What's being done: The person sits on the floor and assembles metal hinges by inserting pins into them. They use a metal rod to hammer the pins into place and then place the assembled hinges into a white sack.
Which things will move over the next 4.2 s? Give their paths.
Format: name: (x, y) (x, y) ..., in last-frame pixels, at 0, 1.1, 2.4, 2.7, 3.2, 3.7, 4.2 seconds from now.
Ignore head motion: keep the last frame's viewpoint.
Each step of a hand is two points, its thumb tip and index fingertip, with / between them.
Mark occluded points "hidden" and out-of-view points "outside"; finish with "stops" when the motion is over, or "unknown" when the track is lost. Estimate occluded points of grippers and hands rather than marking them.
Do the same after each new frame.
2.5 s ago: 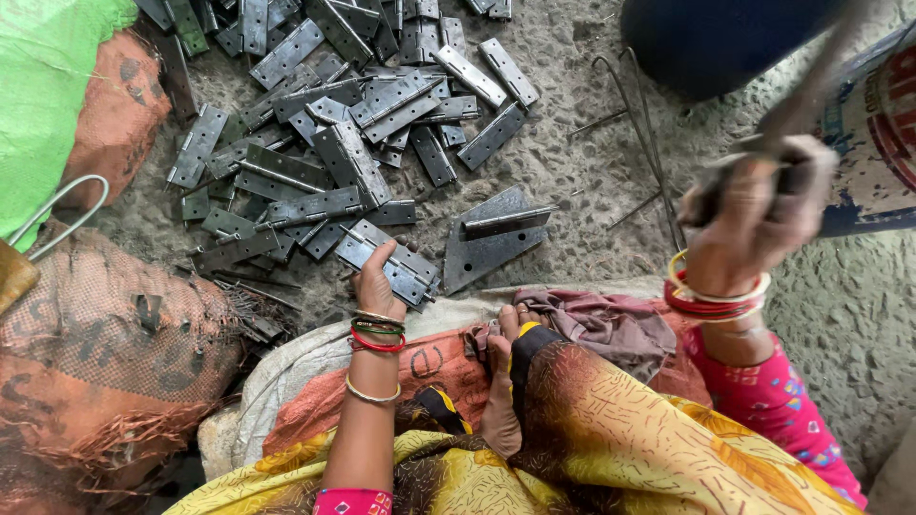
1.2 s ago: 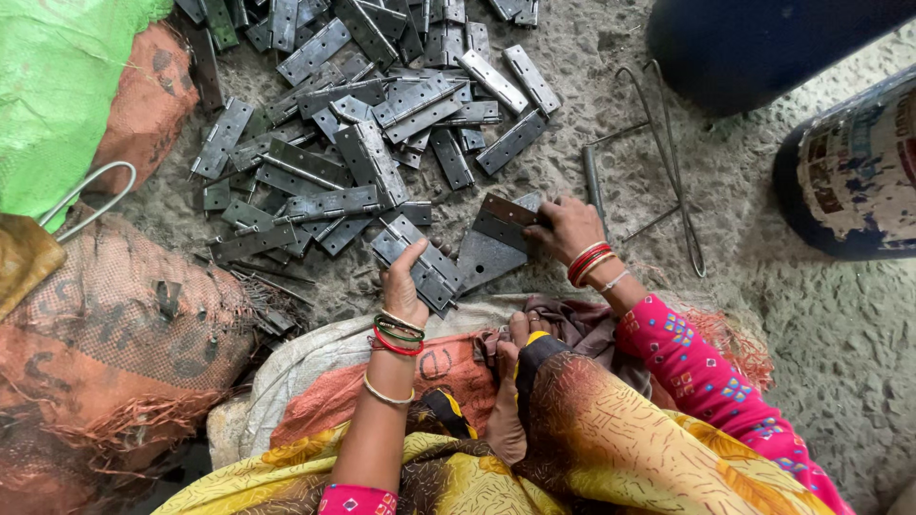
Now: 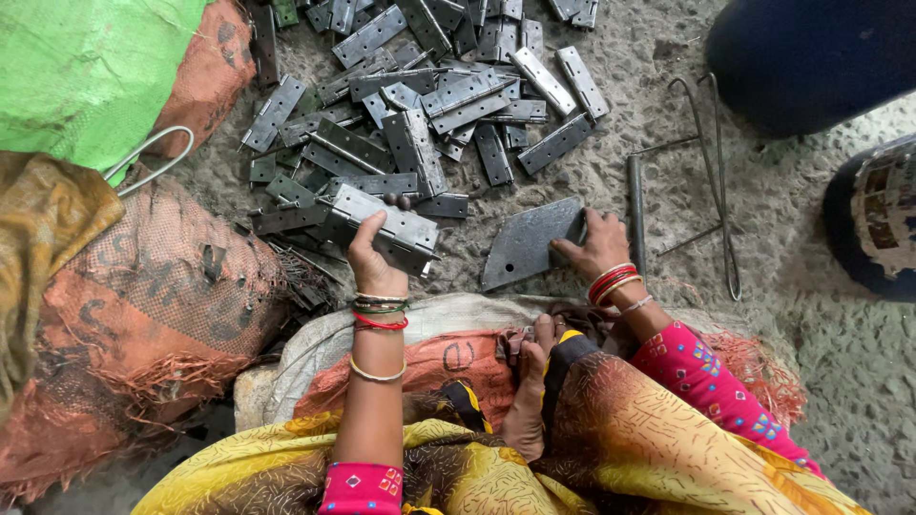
metal rod: (637, 212) (638, 205) (568, 211) outside outside (611, 120) (534, 193)
stack of steel hinges: (381, 229) (525, 218) (519, 217) stops
left hand: (379, 214)/(380, 201) (541, 221)/(519, 196) (535, 227)/(518, 195) (531, 222)/(514, 193) stops
right hand: (554, 243)/(587, 210) (620, 256)/(650, 242) (599, 263)/(616, 268) (814, 280)/(774, 257) (822, 245)/(771, 231) (648, 230)/(650, 237) (570, 251)/(587, 259)

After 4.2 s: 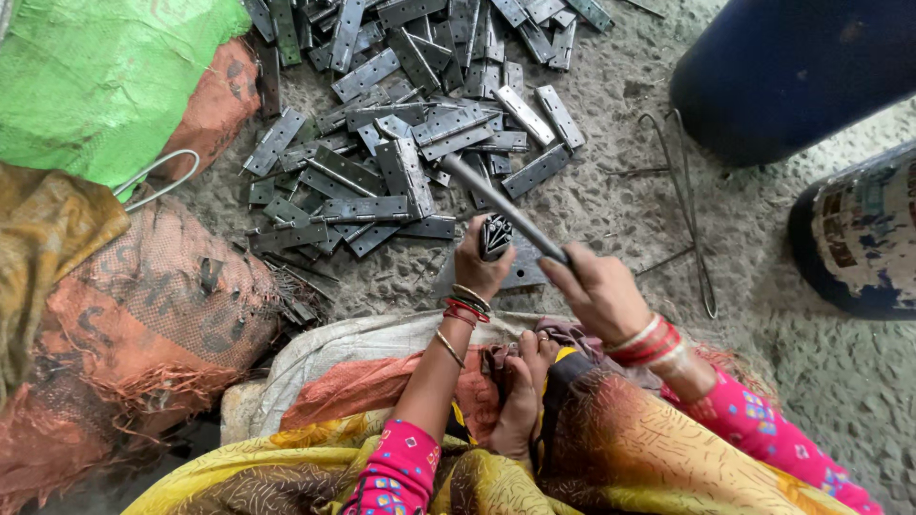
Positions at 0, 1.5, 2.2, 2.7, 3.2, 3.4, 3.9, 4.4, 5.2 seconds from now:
metal rod: (508, 212) (543, 208) (511, 238) (517, 223) (496, 241) (533, 194) (517, 223) (551, 233) (533, 234)
stack of steel hinges: (494, 237) (488, 235) (489, 242) (493, 238) (492, 237) (488, 233) (490, 244) (486, 242) (518, 255)
left hand: (509, 243)/(495, 220) (504, 241)/(486, 223) (508, 245)/(492, 232) (510, 245)/(494, 227) (509, 245)/(489, 232) (506, 242)/(489, 225) (506, 244)/(488, 227) (503, 244)/(486, 230) (517, 241)/(524, 236)
right hand: (545, 265)/(562, 272) (567, 269)/(573, 268) (542, 287)/(546, 301) (543, 274)/(548, 297) (526, 287)/(543, 288) (580, 282)/(580, 282) (558, 285)/(564, 292) (573, 271)/(592, 283) (531, 289)/(521, 274)

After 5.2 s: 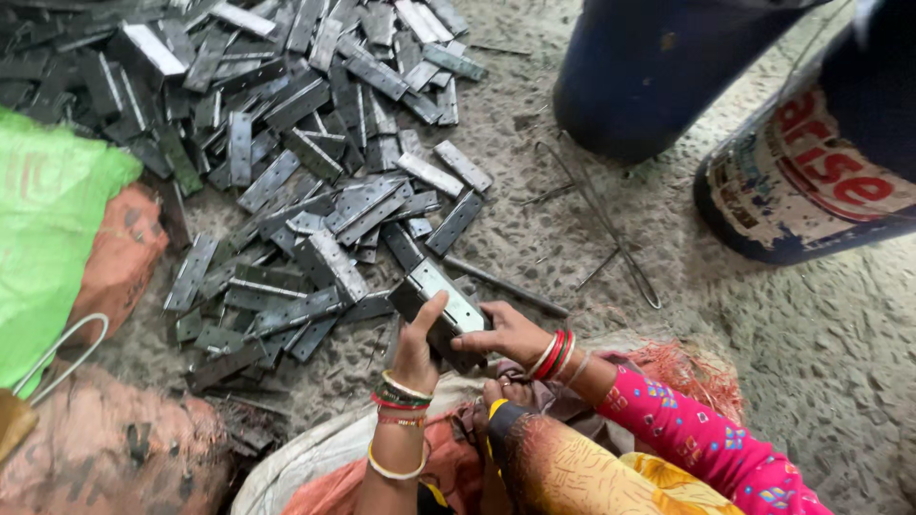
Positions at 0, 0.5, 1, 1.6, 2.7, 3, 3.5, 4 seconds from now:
stack of steel hinges: (441, 312) outside hidden hidden hidden hidden hidden hidden
small bunch of steel hinges: hidden hidden hidden hidden (367, 340) (333, 366) (330, 381) (340, 375)
steel hinge: (298, 310) (298, 310) (298, 310) (298, 310) (298, 310) (289, 308) (337, 285) (379, 351)
left hand: (436, 299)/(443, 291) (449, 290)/(452, 282) (401, 292)/(398, 285) (372, 354)/(373, 348) (340, 342)/(330, 355) (304, 357)/(319, 348) (322, 361)/(332, 352) (352, 349)/(353, 354)
right hand: (460, 342)/(450, 328) outside (460, 216)/(465, 205) (404, 229)/(413, 209) (388, 319)/(394, 342) (318, 318)/(301, 287) (353, 293)/(354, 283) (392, 368)/(390, 347)

